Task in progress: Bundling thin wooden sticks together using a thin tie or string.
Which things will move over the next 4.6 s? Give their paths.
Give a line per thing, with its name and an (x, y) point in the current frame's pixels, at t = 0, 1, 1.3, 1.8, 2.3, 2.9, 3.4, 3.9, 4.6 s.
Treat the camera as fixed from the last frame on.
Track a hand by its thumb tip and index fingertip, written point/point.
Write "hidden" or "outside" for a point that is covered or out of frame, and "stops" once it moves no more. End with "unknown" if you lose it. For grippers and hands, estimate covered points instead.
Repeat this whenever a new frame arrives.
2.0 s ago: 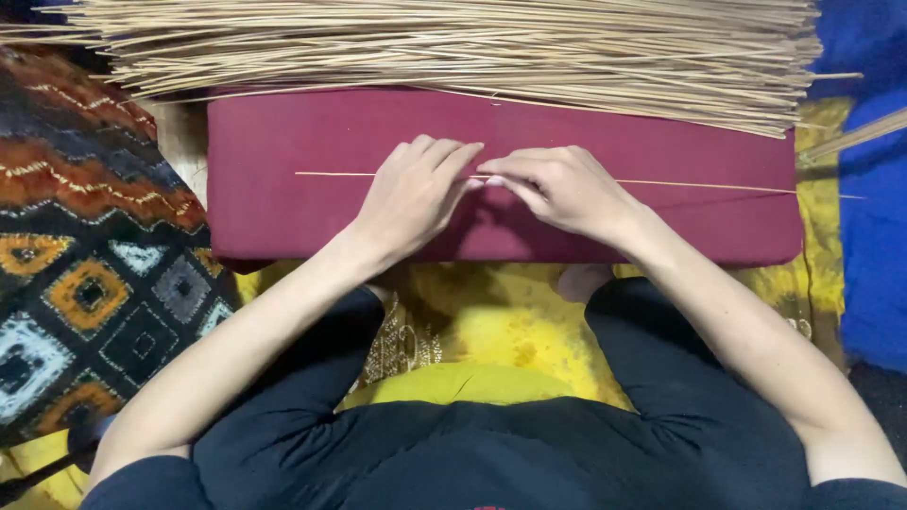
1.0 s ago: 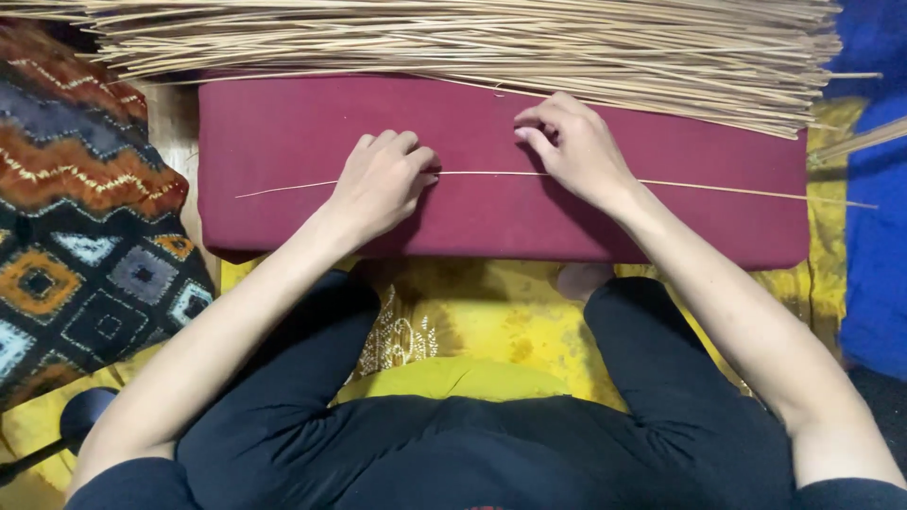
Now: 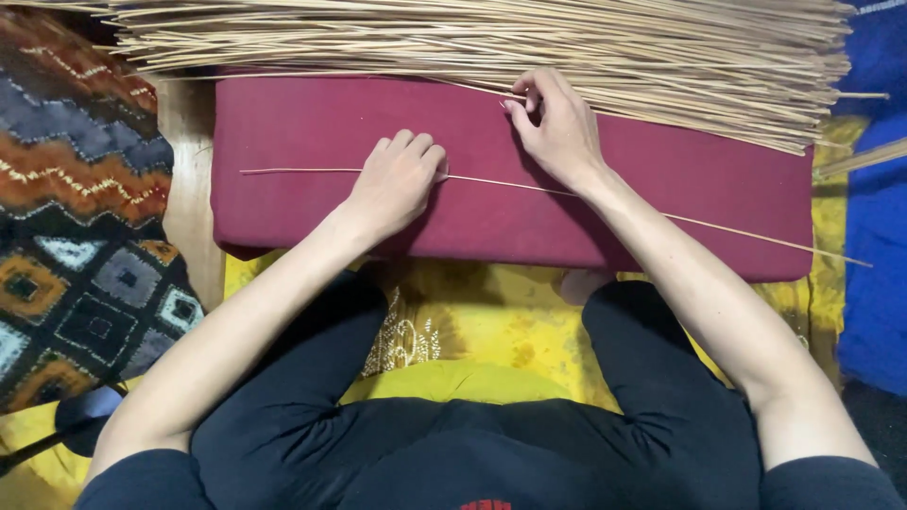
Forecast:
thin wooden stick: (550, 190) (533, 180) (540, 182) (539, 182) (521, 172) (520, 174) (525, 175) (518, 176) (510, 177)
left hand: (436, 172)/(435, 166) (443, 174)/(445, 178) (454, 182)/(470, 192) (475, 185)/(488, 195) (468, 178)/(477, 182) (475, 179)/(486, 181) (481, 189)/(494, 189) (458, 183)/(471, 186) (439, 198)/(447, 193)
right hand: (514, 106)/(518, 92) (563, 188)/(548, 183) (567, 190)/(555, 186) (551, 186)/(545, 183) (535, 176)/(534, 172) (539, 179)/(531, 173) (540, 178)/(530, 173) (557, 183)/(551, 179) (562, 182)/(556, 175)

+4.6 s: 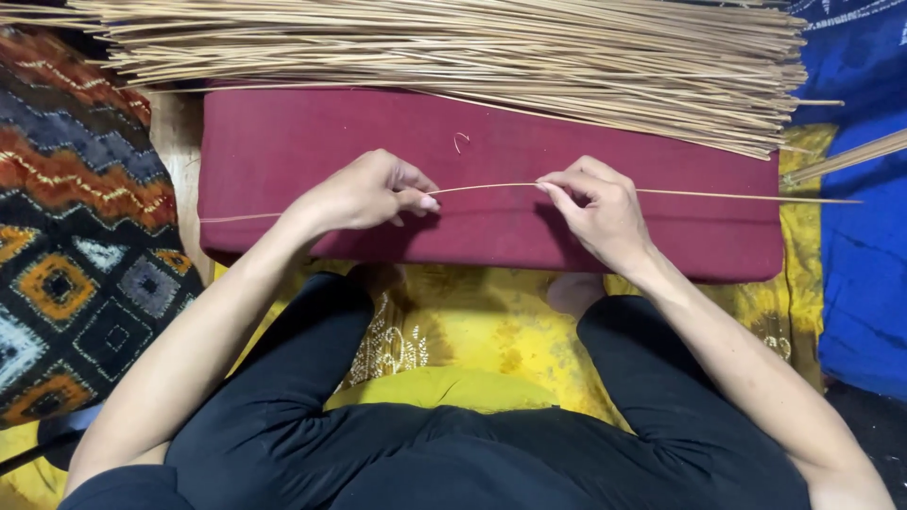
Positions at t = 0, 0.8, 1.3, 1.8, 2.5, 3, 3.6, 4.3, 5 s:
thin wooden stick: (496, 184) (437, 180) (421, 192) (369, 197) (324, 209) (335, 211) (334, 204) (325, 196) (325, 196)
thin wooden stick: hidden hidden hidden hidden hidden (463, 114) (477, 120) (563, 136) (469, 168)
left hand: (427, 205)/(434, 199) (456, 186)/(462, 193) (481, 202)/(487, 213) (496, 218)/(502, 217) (501, 217)/(525, 223) (505, 206)/(519, 203) (513, 213)/(518, 190) (477, 152)/(501, 108) (510, 174)/(529, 157)
right hand: (546, 189)/(541, 183) (550, 195)/(543, 183) (554, 204)/(550, 203) (545, 213)/(542, 210) (549, 215)/(547, 209) (607, 191)/(603, 185) (607, 142)/(617, 143) (698, 149)/(699, 144) (649, 168)/(636, 166)

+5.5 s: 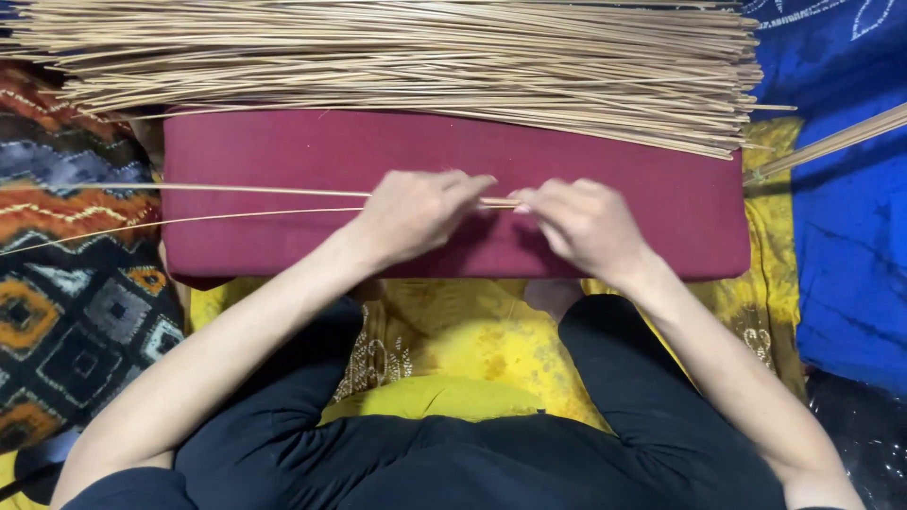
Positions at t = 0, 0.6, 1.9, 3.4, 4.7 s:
thin wooden stick: (291, 191) (207, 197) (227, 191) (281, 207) (403, 201)
left hand: (467, 197)/(487, 183) (439, 185)/(462, 172) (473, 189)/(476, 193) (468, 214)/(467, 221) (460, 212)/(463, 208)
right hand: (533, 208)/(520, 202) (586, 160)/(577, 163) (570, 175)/(549, 171) (516, 214)/(509, 205) (528, 204)/(520, 199)

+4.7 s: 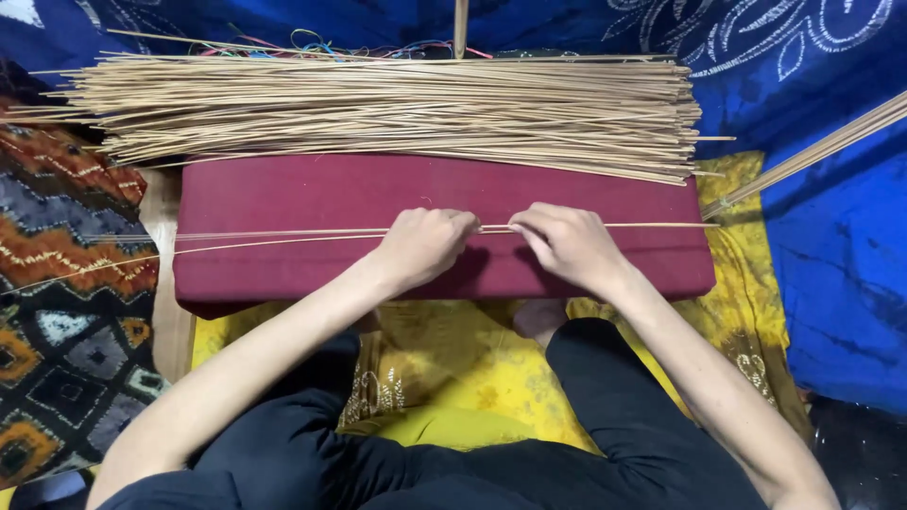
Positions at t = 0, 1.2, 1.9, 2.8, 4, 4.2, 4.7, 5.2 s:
thin wooden stick: (404, 231) (508, 236) (550, 228) (596, 235) (661, 231) (669, 220) (660, 207) (607, 206)
left hand: (458, 240)/(462, 236) (452, 240)/(455, 243) (439, 229)/(438, 238) (444, 231)/(451, 233) (438, 237)/(439, 248) (432, 237)/(435, 244) (402, 222)/(413, 220) (399, 203)/(418, 197)
right hand: (523, 231)/(516, 226) (500, 240)/(491, 239) (517, 232)/(508, 230) (513, 230)/(502, 233) (484, 235)/(478, 240) (490, 231)/(483, 236) (501, 208)/(492, 214) (509, 208)/(499, 201)

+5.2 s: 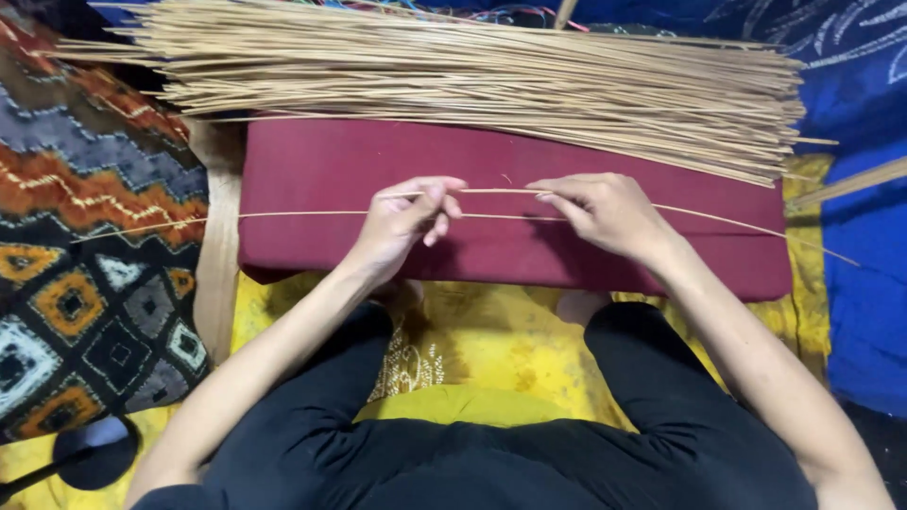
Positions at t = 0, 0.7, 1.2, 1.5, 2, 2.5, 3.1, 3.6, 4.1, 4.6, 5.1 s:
thin wooden stick: (652, 205) (549, 191) (459, 211) (463, 206) (385, 195) (307, 183) (305, 173) (322, 214) (320, 212) (315, 196) (320, 192)
left hand: (439, 185)/(457, 181) (489, 178)/(507, 178) (541, 216)/(555, 219) (525, 202)/(542, 203) (516, 189)/(533, 188) (536, 212)/(551, 216) (543, 229)/(568, 219) (523, 205)/(539, 198) (530, 210)/(540, 205) (512, 210)/(524, 209) (517, 213)/(521, 216)
right hand: (549, 200)/(538, 192) (596, 206)/(584, 193) (559, 234)/(550, 233) (568, 219)/(558, 208) (591, 207)/(579, 192) (561, 232)/(549, 227) (578, 226)/(567, 227) (618, 180)/(625, 209) (646, 173)/(630, 174) (571, 220)/(563, 207) (582, 225)/(575, 220)

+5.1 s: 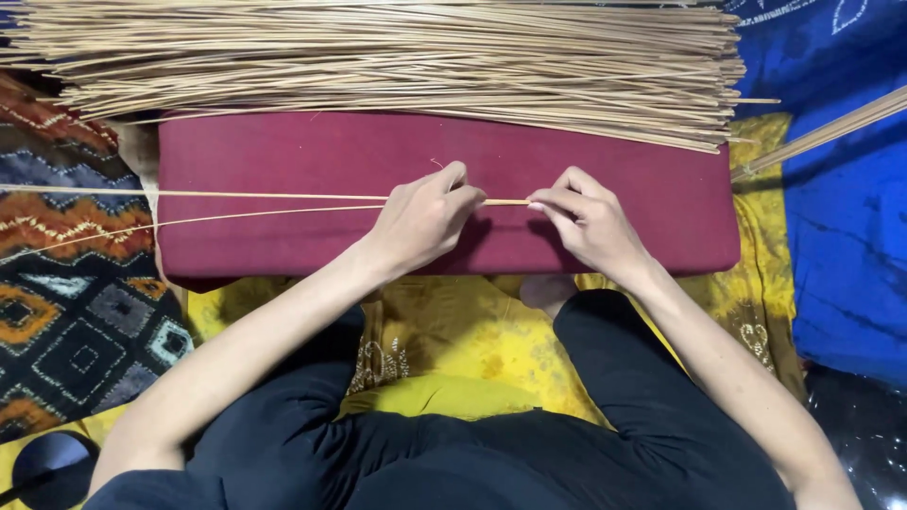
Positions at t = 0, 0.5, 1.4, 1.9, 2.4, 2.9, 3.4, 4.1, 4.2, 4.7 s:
thin wooden stick: (255, 195) (274, 215) (315, 208) (369, 200) (419, 197) (475, 203) (496, 203) (513, 207) (524, 200) (538, 214)
left hand: (471, 201)/(475, 203) (476, 200)/(489, 199) (479, 204)/(495, 196) (468, 194)/(483, 189) (478, 200)/(483, 201) (477, 209)/(485, 207) (460, 204)/(466, 206) (472, 208)/(481, 205) (462, 200)/(470, 194) (451, 208)/(459, 206)
right hand: (538, 208)/(530, 203) (547, 193)/(543, 187) (539, 203)/(530, 196) (553, 190)/(545, 184) (539, 199)/(538, 192) (525, 203)/(521, 199) (528, 204)/(528, 199) (515, 212)/(508, 206) (525, 204)/(519, 198) (511, 214)/(502, 208)

